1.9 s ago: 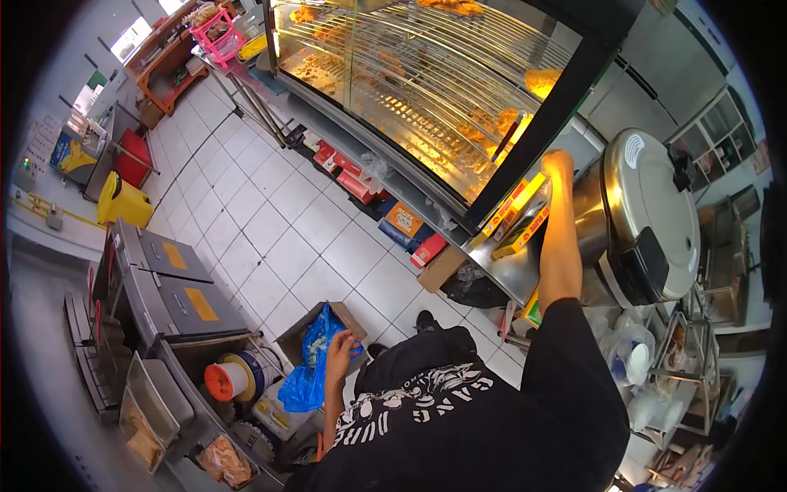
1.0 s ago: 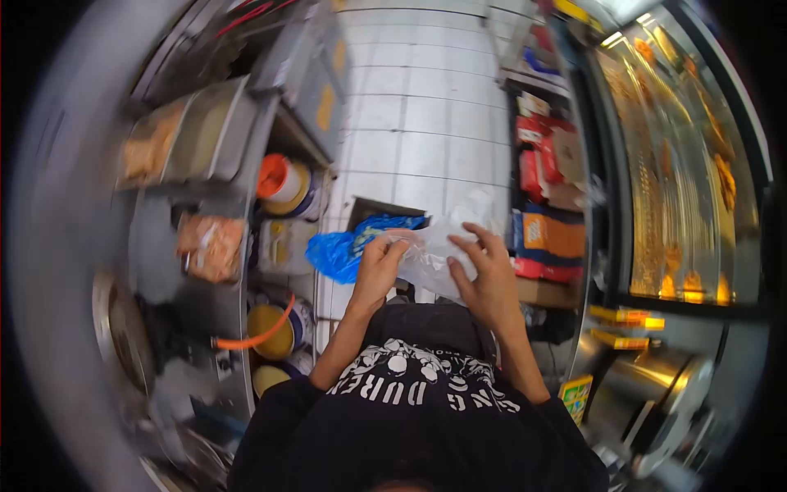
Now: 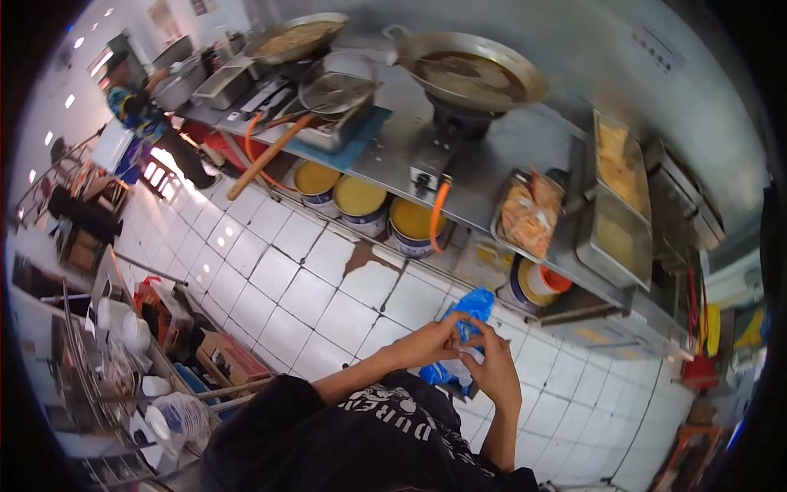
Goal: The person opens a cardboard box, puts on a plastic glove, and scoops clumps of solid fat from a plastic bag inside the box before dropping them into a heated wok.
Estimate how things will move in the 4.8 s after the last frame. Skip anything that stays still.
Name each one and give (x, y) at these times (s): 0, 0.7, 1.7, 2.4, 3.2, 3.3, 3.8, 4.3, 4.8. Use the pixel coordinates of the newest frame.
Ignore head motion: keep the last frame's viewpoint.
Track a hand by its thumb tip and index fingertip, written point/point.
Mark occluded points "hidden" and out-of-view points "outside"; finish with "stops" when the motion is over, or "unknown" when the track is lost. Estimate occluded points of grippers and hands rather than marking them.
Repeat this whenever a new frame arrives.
left hand: (460, 354)/(469, 321) (410, 313)/(406, 302) (410, 308)/(401, 291) (423, 337)/(422, 327) (452, 359)/(453, 352) (463, 364)/(466, 358) (528, 403)/(531, 399) (522, 343)/(522, 340) (499, 315)/(498, 307)
right hand: (468, 354)/(479, 321) (450, 309)/(454, 298) (449, 306)/(458, 289) (434, 307)/(440, 293) (479, 311)/(472, 293) (483, 313)/(494, 302) (563, 376)/(561, 371) (526, 370)/(520, 367) (503, 363)/(501, 362)

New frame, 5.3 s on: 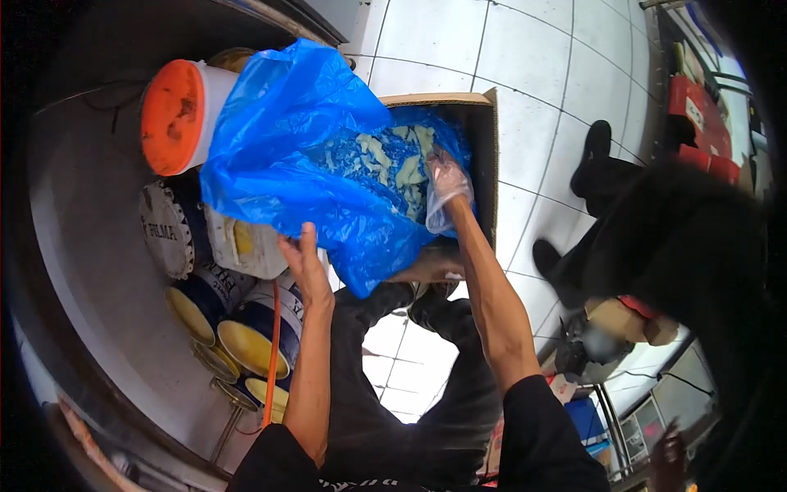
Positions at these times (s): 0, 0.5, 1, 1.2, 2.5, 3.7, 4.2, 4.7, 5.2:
blue plastic bag: (322, 166) (319, 187) (320, 248) (320, 248) (292, 246) (287, 251) (289, 246) (280, 239) (277, 245)
left hand: (307, 226)/(293, 216) (237, 300)/(233, 285) (235, 319)/(190, 298) (249, 261)/(191, 233) (188, 232)/(203, 223) (179, 248)/(191, 235) (174, 261)/(184, 242) (168, 280)/(175, 258) (167, 272)/(175, 250)
right hand: (429, 155)/(434, 148) (417, 121)/(419, 119) (406, 138)/(415, 134) (391, 150)/(398, 143) (396, 156)/(415, 148) (383, 185)/(381, 177) (406, 137)/(415, 125) (400, 135)/(408, 125) (410, 142)/(413, 141)

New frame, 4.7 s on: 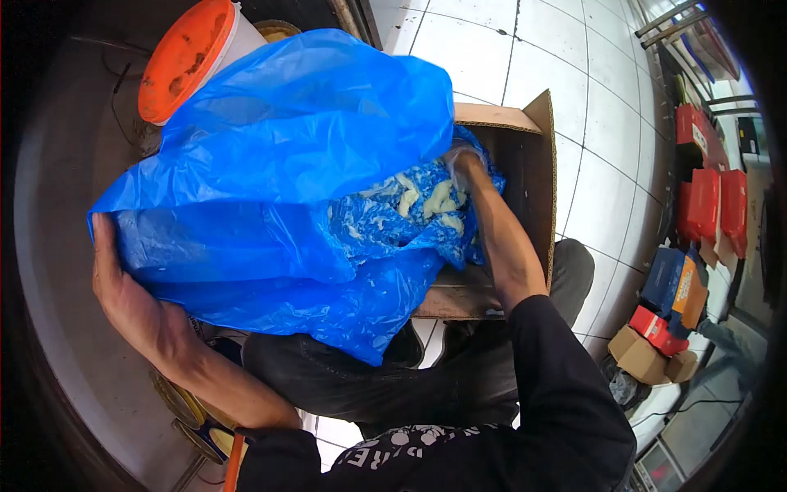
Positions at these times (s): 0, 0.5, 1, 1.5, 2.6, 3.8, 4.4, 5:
blue plastic bag: (295, 191) (292, 193) (325, 226) (315, 201) (303, 210) (322, 198) (294, 207) (296, 203)
clump of pale solid fat: hidden hidden hidden hidden hidden (472, 178) (460, 192) (450, 203)
left hand: (94, 218)/(119, 196) (97, 203)/(124, 186) (115, 194)/(132, 191) (93, 202)/(115, 186) (86, 209)/(109, 189) (110, 199)/(154, 196) (82, 246)/(110, 207) (82, 215)/(109, 171)
right hand: (430, 151)/(438, 144) (443, 157)/(444, 160) (472, 163)/(467, 164) (472, 159)/(469, 163) (464, 173)/(463, 163) (460, 187)/(459, 170) (416, 189)/(420, 175) (461, 217)/(437, 199)

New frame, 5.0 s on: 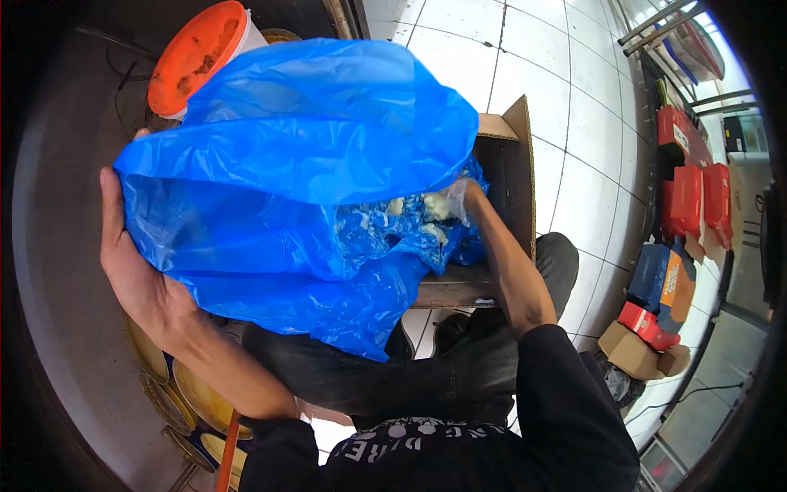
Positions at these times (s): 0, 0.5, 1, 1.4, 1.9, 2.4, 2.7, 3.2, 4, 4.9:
blue plastic bag: (301, 191) (298, 190) (292, 213) (313, 193) (335, 205) (365, 212) stops
clump of pale solid fat: (438, 204) hidden hidden hidden (552, 208) hidden hidden hidden hidden hidden
left hand: (108, 178)/(143, 139) (112, 174)/(149, 136) (104, 185)/(140, 138) (125, 144)/(179, 110) (148, 157)/(196, 138) (346, 477)/(340, 462) outside outside outside outside
right hand: (449, 218)/(426, 201) (454, 196)/(455, 175) (454, 196)/(454, 188) (454, 213)/(454, 203) (595, 206)/(556, 173) unknown

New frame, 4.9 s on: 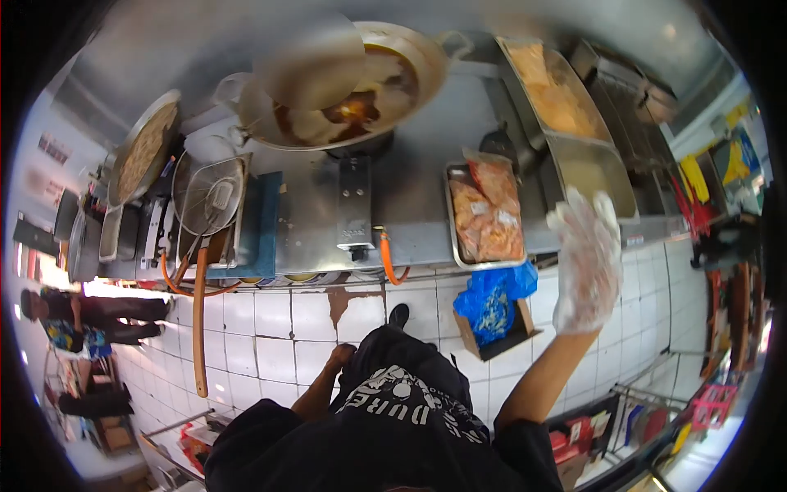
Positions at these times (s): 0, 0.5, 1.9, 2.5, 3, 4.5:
blue plastic bag: (492, 301) (492, 301) (492, 301) (491, 287) (510, 299) (503, 291)
cardboard box: (498, 330) (498, 330) (502, 329) (513, 324) stops
left hand: (355, 351)/(354, 353) (425, 340)/(421, 336) (483, 335)/(483, 339) (481, 331)/(478, 332) (486, 329)/(486, 325) (514, 286)/(518, 282)
right hand: (598, 241)/(598, 204) (548, 362)/(548, 355) (496, 308)/(502, 301) (505, 311)/(510, 307) (501, 314)/(507, 308) (494, 328)/(493, 328)

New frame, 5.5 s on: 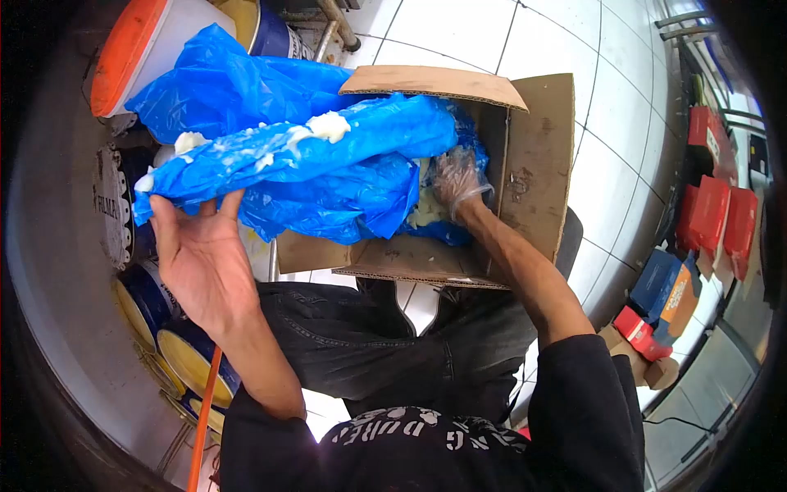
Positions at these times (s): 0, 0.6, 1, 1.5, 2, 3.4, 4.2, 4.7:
blue plastic bag: (301, 148) (301, 154) (301, 140) (280, 132) (78, 233) hidden hidden hidden
clump of pale solid fat: (427, 203) (427, 203) (427, 203) (435, 186) (442, 242) hidden (458, 385) hidden
left hand: (152, 206)/(165, 165) (160, 211)/(172, 169) (164, 201)/(174, 164) (171, 202)/(179, 163) (196, 245)/(200, 211) (286, 294)/(275, 271) (236, 254)/(243, 215) (339, 426)/(329, 407)
right hand: (435, 179)/(438, 152) (452, 139)/(452, 131) (466, 125)/(467, 119) (449, 163)/(443, 141) (447, 211)/(441, 191) (430, 234)/(431, 218) (483, 244)/(469, 234) unknown

